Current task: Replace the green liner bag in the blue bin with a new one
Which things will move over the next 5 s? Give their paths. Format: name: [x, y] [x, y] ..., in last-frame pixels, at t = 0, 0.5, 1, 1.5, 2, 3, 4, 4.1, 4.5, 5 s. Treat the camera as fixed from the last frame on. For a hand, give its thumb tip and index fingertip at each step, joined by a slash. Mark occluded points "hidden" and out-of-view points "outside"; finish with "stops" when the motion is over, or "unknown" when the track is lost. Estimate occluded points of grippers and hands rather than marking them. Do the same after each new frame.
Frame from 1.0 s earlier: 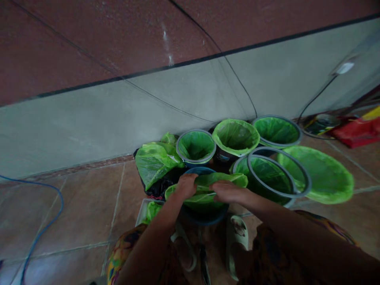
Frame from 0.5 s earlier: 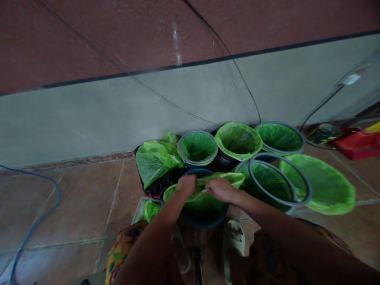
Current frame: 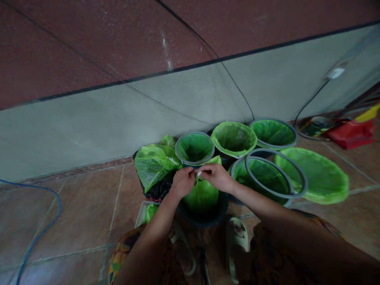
green liner bag with white drawstrings: [202, 194] [203, 193] [202, 196] [201, 198] [204, 198] [206, 201] [204, 197] stops
left hand: [194, 173]/[196, 179] [193, 164]/[195, 164] [186, 159]/[188, 160] [192, 164]/[194, 165] [204, 176]/[206, 182] [211, 185]/[214, 191] [198, 180]/[203, 181] [197, 179]/[203, 181] [197, 178]/[204, 182] [198, 173]/[202, 174]
right hand: [199, 174]/[196, 176] [207, 160]/[205, 164] [201, 167]/[198, 168] [195, 172]/[196, 182] [207, 156]/[209, 165] unknown

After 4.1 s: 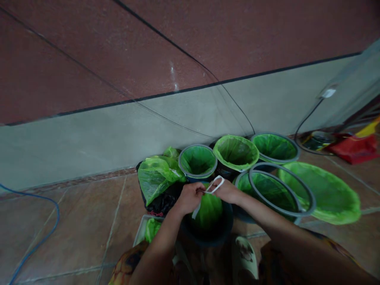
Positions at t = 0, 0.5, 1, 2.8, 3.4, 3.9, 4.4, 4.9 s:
green liner bag with white drawstrings: [209, 211] [208, 213] [209, 212] [210, 209] [212, 209] [217, 211] [212, 212] [210, 212]
left hand: [201, 193]/[207, 195] [201, 191]/[208, 196] [202, 187]/[206, 187] [194, 190]/[193, 197] [199, 181]/[195, 190] [213, 192]/[211, 197] [203, 183]/[204, 187] [207, 193]/[205, 191]
right hand: [209, 191]/[212, 196] [206, 191]/[203, 191] [203, 189]/[203, 191] [216, 191]/[215, 194] [215, 192]/[217, 195] [209, 179]/[206, 182] [208, 193]/[207, 196] [212, 199]/[214, 203]

